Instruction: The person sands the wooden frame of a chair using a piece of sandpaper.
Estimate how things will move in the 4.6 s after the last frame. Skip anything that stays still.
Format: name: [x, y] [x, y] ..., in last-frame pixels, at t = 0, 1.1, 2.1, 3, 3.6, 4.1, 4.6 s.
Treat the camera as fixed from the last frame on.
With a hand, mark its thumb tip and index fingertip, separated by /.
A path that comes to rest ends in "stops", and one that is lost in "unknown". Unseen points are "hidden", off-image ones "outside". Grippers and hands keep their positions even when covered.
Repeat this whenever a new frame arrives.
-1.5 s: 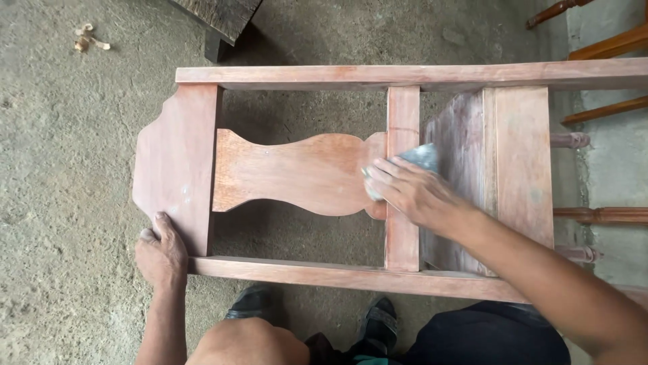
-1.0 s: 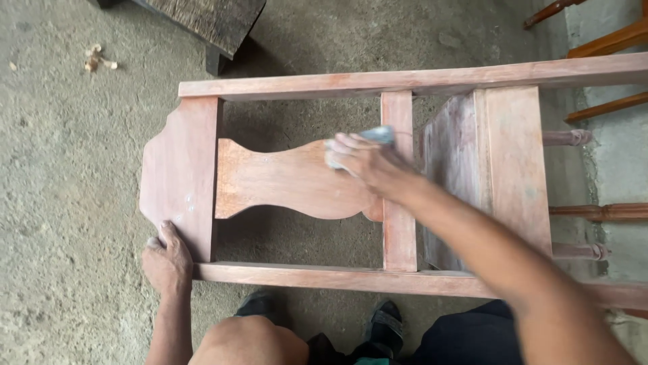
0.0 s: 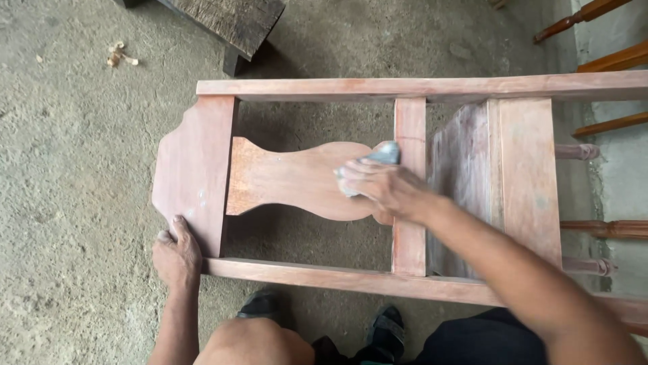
gray sandpaper block: [369, 166] [265, 153] [217, 87] [228, 88] [213, 85] [205, 86] [221, 88]
right hand: [360, 188]/[345, 177] [240, 167]/[235, 152] [219, 102]/[197, 96] [236, 96]/[215, 96] [222, 91]/[193, 92] [209, 94]/[189, 93] [227, 95]/[206, 93]

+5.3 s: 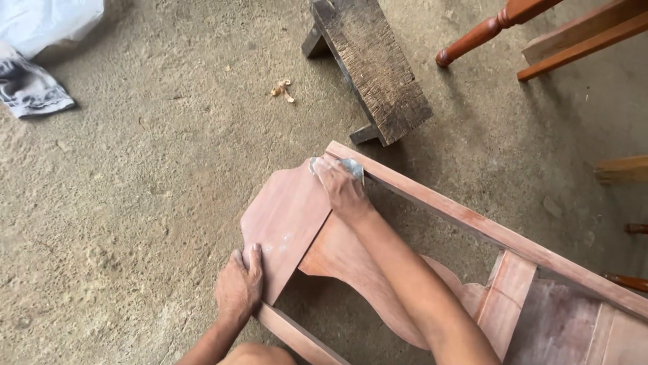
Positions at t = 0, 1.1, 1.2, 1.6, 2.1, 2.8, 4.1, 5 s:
gray sandpaper block: [340, 168] [380, 185] [372, 182] [332, 172] [332, 167] [304, 182] [350, 248] [495, 362]
left hand: [256, 246]/[247, 267] [255, 245]/[244, 268] [255, 244]/[244, 265] [256, 245]/[245, 267] [255, 244]/[243, 262] [255, 243]/[242, 259] [255, 249]/[243, 262] [254, 246]/[240, 254]
right hand: [333, 172]/[318, 168] [385, 189]/[382, 189] [348, 178]/[345, 170] [329, 185]/[322, 169] [336, 172]/[329, 164] [298, 182]/[281, 184] [340, 258]/[329, 239] outside/[462, 357]

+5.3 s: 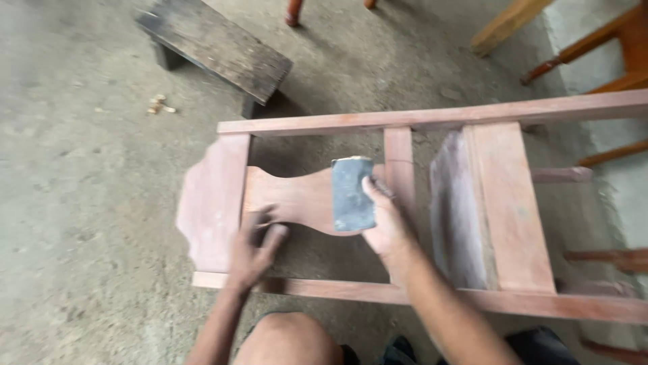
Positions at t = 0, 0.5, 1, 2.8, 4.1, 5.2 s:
gray sandpaper block: [352, 194] [213, 176] [252, 184] [247, 210] [258, 174] [264, 189]
left hand: [283, 230]/[273, 206] [212, 189]/[196, 163] [255, 206]/[250, 179] [234, 236]/[235, 216] [259, 185]/[254, 171] [263, 207]/[257, 186]
right hand: [367, 179]/[356, 174] [346, 186]/[343, 175] [503, 172]/[517, 168] [497, 170]/[508, 167] [513, 177]/[516, 186] [508, 178]/[507, 188]

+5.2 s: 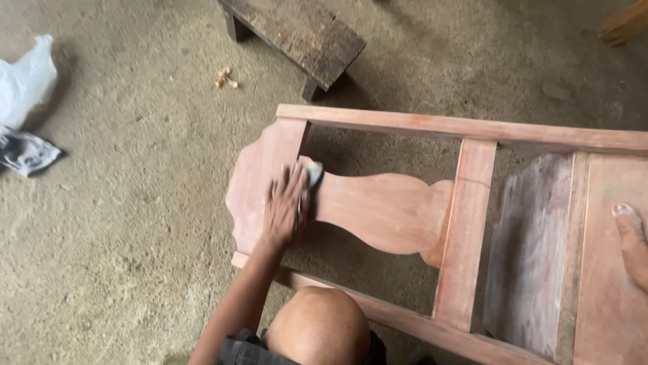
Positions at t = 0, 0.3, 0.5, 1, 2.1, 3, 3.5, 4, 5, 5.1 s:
gray sandpaper block: [311, 179] [307, 192] [316, 155] [317, 164] [311, 167] [319, 158] [328, 175] [309, 174] [300, 213] [299, 216]
left hand: [307, 198]/[304, 175] [301, 200]/[301, 177] [310, 169]/[308, 149] [316, 185]/[311, 164] [307, 180]/[303, 157] [317, 173]/[312, 155] [323, 186]/[322, 165] [301, 184]/[302, 162] [292, 235]/[291, 212] [292, 231]/[291, 207]
right hand: [611, 215]/[605, 226] [619, 219]/[624, 230] [616, 221]/[622, 236] [619, 214]/[640, 230] [615, 211]/[613, 223] [620, 212]/outside [619, 213]/[645, 219] [622, 213]/[637, 221] [611, 215]/outside [610, 214]/outside

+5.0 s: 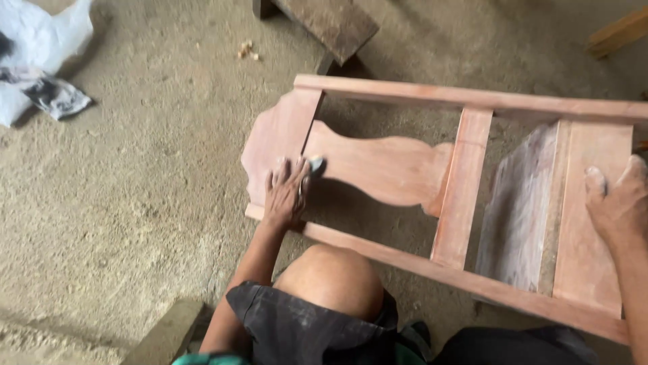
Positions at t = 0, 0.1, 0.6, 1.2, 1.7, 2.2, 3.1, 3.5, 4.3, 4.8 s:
gray sandpaper block: [314, 169] [312, 171] [312, 170] [298, 119] [326, 127] [363, 157] [312, 176] [306, 178] [292, 200] [304, 178]
left hand: [306, 188]/[305, 169] [306, 183]/[305, 163] [305, 186]/[305, 165] [290, 117]/[300, 104] [320, 139]/[333, 134] [261, 182]/[243, 180] [249, 175]/[242, 178] stops
right hand: [590, 176]/[622, 175] [590, 175]/[627, 169] [590, 174]/[630, 166] [516, 171]/[551, 133] [335, 144]/[348, 95] [370, 156]/[351, 149] [328, 181]/[308, 181] [313, 184]/[298, 181] [291, 207]/[294, 208] [296, 194]/[295, 180]

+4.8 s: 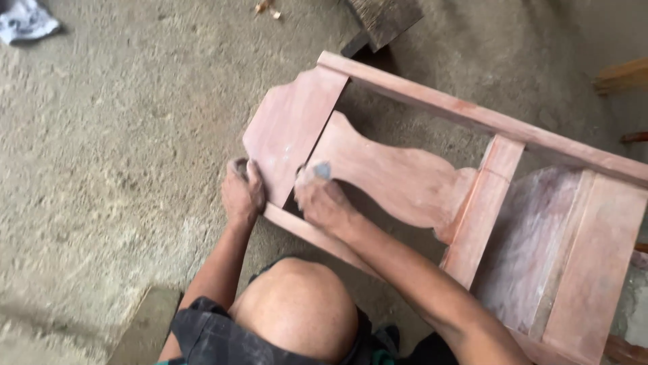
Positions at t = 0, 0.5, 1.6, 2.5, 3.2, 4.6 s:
gray sandpaper block: [317, 174] [338, 144] [352, 180] [406, 161] [344, 126] [451, 211]
left hand: [252, 161]/[244, 161] [253, 161]/[248, 164] [254, 159]/[247, 162] [273, 150]/[246, 159] stops
right hand: [306, 191]/[306, 174] [328, 171]/[326, 144] [366, 204]/[343, 197] [406, 172]/[392, 155] [335, 138]/[335, 114] [447, 227]/[458, 202]

